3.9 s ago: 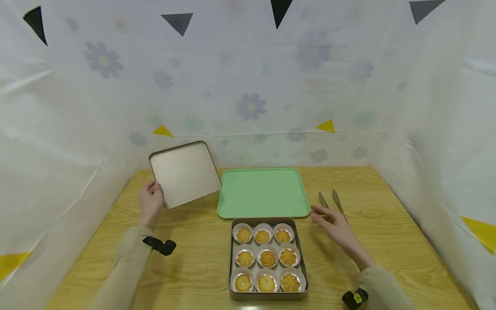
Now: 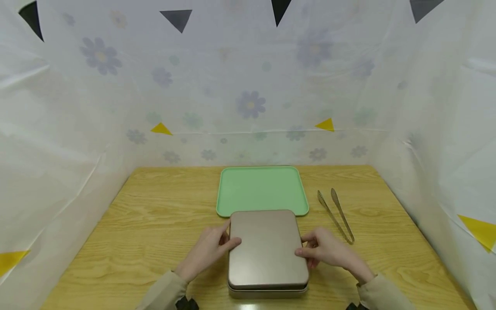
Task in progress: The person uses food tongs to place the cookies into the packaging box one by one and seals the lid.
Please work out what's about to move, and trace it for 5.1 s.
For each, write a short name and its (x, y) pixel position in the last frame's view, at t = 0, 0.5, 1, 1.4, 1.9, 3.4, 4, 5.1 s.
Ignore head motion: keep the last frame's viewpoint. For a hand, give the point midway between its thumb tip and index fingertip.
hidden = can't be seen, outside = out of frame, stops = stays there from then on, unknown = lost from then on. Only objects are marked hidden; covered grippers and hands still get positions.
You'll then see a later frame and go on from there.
left hand: (242, 227) (243, 230) (245, 233) (244, 235) (242, 241) (244, 223) (241, 218) (242, 216)
right hand: (299, 254) (297, 256) (298, 259) (297, 262) (298, 257) (297, 242) stops

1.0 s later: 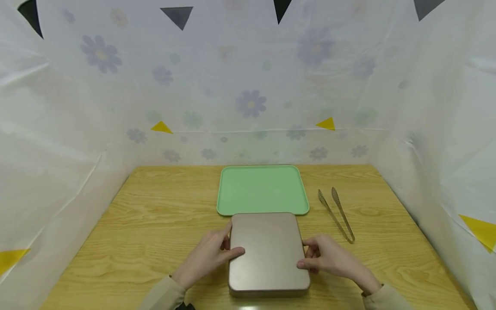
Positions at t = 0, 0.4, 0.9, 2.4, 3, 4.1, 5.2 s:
left hand: (246, 233) (244, 234) (242, 240) (244, 222) (241, 217) stops
right hand: (298, 259) (298, 262) (298, 256) (298, 241) stops

